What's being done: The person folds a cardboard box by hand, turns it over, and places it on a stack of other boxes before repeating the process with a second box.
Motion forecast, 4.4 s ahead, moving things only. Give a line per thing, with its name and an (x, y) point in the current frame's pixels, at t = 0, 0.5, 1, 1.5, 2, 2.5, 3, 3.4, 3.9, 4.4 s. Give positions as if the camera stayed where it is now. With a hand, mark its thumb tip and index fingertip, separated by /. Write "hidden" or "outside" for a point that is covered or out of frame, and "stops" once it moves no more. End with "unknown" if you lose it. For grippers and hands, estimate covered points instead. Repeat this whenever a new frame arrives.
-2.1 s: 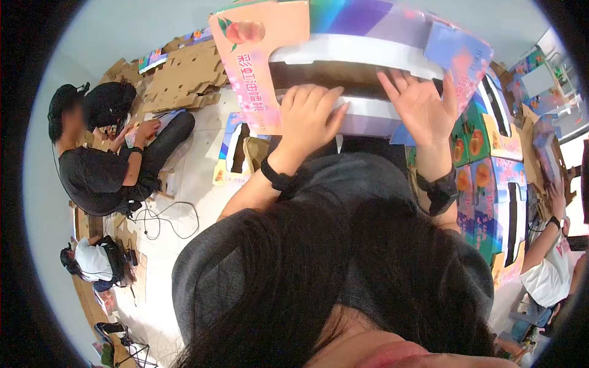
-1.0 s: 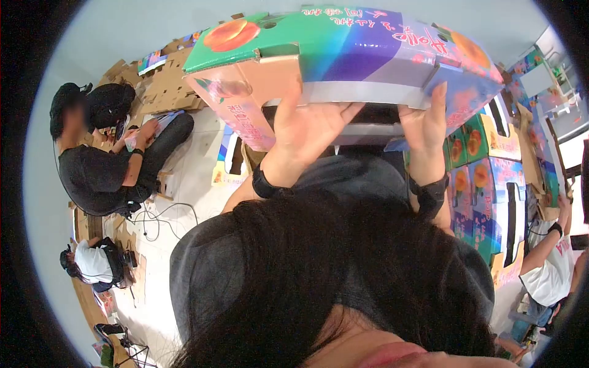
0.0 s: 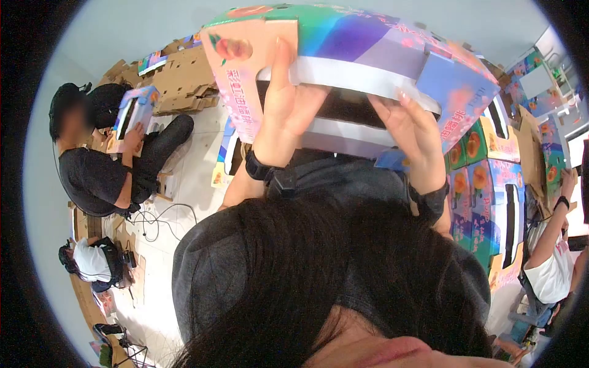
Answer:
peach-pink and purple printed cardboard fruit box: (348, 87) (354, 79) (346, 73) (347, 71) (349, 71) (350, 74) (351, 85) (350, 88) (359, 64) (434, 22)
left hand: (271, 39)/(318, 30) (285, 14)/(327, 10) (323, 84)/(352, 72) (345, 104)/(342, 81) (344, 103)/(337, 78) (345, 112)/(333, 85) (338, 123)/(332, 98) (335, 131)/(331, 111) (254, 123)/(166, 120) (343, 115)/(277, 35)
right hand: (403, 91)/(386, 71) (364, 149)/(358, 94) (362, 133)/(358, 84) (359, 133)/(359, 88) (364, 138)/(372, 87) (363, 140)/(373, 89) (379, 123)/(385, 77) (386, 97)/(348, 82) (439, 70)/(396, 53) (446, 37)/(427, 27)

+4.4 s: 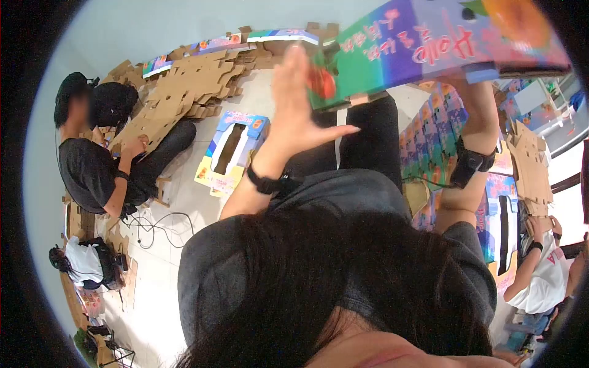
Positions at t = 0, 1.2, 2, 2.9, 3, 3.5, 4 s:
peach-pink and purple printed cardboard fruit box: (437, 46) (364, 42) (349, 69) (423, 81) (472, 94) (528, 221) (499, 237)
left hand: (353, 128)/(303, 51) (330, 127)/(280, 75) (298, 98)/(288, 85) (263, 112)/(274, 81) (260, 113)/(276, 84) (236, 111)/(267, 95) (230, 108)/(262, 100)
right hand: (447, 60)/(431, 51) (363, 107)/(387, 50) (373, 133)/(373, 88) (426, 140)/(452, 103) (462, 153)/(494, 121) (513, 270)/(539, 245) (492, 274)/(509, 254)

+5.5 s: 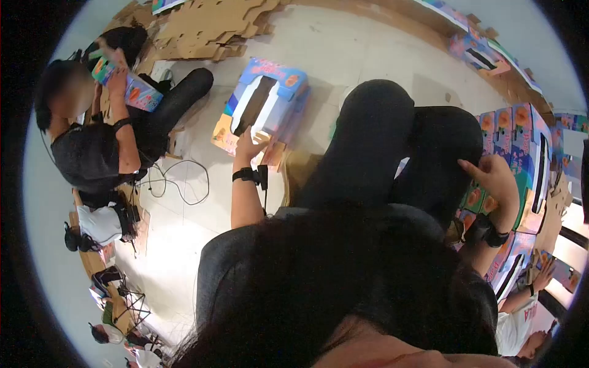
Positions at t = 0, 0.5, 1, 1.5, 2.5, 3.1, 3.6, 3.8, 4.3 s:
yellow and blue printed cardboard fruit box: (258, 105) (259, 104) (264, 64) (390, 41) (488, 155) (479, 151) (468, 154) (471, 184) (467, 184)
left hand: (269, 144)/(248, 125) (274, 145)/(249, 121) (282, 114)/(260, 101) (368, 144)/(351, 124) (420, 225)/(427, 210) (447, 222)/(473, 197) (463, 247)/(488, 205) (445, 251)/(488, 171) (454, 234)/(483, 160)
right hand: (463, 164)/(486, 179) (458, 157)/(482, 174) (458, 157)/(484, 176) (493, 213)/(501, 228) (481, 193)/(504, 186) (474, 198)/(499, 189) (463, 212)/(481, 203) (458, 212)/(475, 208) (455, 211)/(472, 209)

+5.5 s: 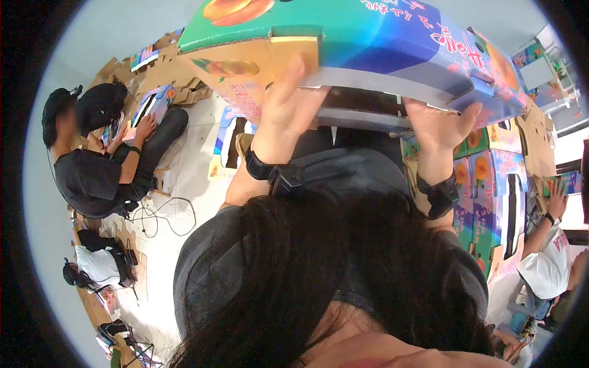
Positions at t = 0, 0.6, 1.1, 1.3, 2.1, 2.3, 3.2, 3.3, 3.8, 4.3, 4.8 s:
yellow and blue printed cardboard fruit box: (357, 69) (343, 63) (341, 66) (342, 67) (341, 79) (342, 76) (343, 62) (343, 59) (339, 55) (341, 56) (343, 59)
right hand: (481, 104)/(451, 59) (465, 101)/(443, 64) (457, 100)/(432, 59) (458, 105)/(432, 63) (396, 127)/(400, 108) (399, 127)/(396, 99) (405, 27)/(391, 23) (397, 24)/(384, 21) (392, 59)/(387, 48) (377, 70)/(379, 70) (379, 72)/(378, 68)

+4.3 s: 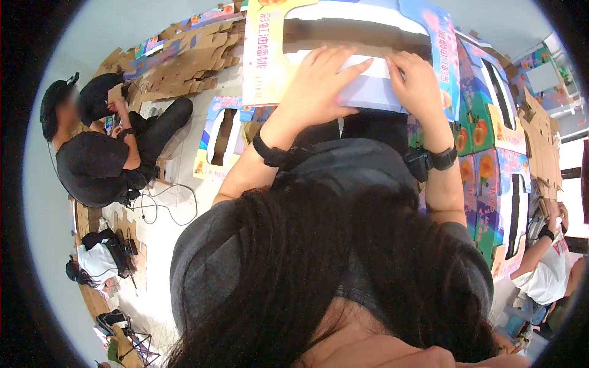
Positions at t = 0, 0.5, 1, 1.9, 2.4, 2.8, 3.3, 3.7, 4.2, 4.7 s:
yellow and blue printed cardboard fruit box: (352, 46) (353, 49) (352, 50) (357, 53) (354, 49) (343, 56) (342, 66) (347, 63) (356, 89) (414, 72)
left hand: (351, 106)/(372, 62) (351, 107)/(374, 63) (352, 108)/(374, 64) (265, 79)/(211, 45) (244, 83)/(215, 55) (251, 92)/(234, 70) (261, 118)/(234, 72) (258, 126)/(236, 85) (264, 100)/(235, 60) (256, 93)/(224, 49)
right hand: (387, 62)/(389, 62) (389, 64)/(388, 60) (391, 65)/(389, 56) (395, 77)/(391, 65) (395, 74)/(392, 61) (391, 70)/(387, 57) (409, 81)/(413, 60) (450, 99)/(408, 56) (426, 101)/(395, 75) (426, 139)/(434, 89)

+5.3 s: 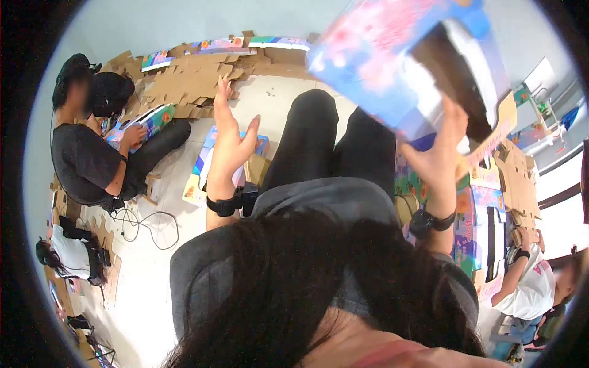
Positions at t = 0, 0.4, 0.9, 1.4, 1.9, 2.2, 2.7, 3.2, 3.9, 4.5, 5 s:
yellow and blue printed cardboard fruit box: (428, 74) (392, 105) (385, 106) (389, 107) (387, 110) (390, 111) (514, 173) (493, 255) (483, 231) stops
left hand: (256, 117)/(224, 79) (298, 122)/(299, 112) (375, 129)/(370, 112) (373, 126)/(368, 115) (372, 113)/(368, 108) (361, 121)/(366, 106) (212, 108)/(214, 102) (219, 105)/(226, 106) (224, 108)/(226, 112) (233, 185)/(222, 175) (241, 179)/(221, 165)
right hand: (406, 136)/(442, 92) (368, 156)/(381, 114) (385, 154)/(400, 120) (398, 142)/(407, 132) (371, 158)/(394, 115) (354, 150)/(368, 110) (483, 201)/(522, 174) (475, 252)/(500, 239) (423, 175)/(425, 147) (346, 146)/(358, 140) (349, 129)/(359, 126)

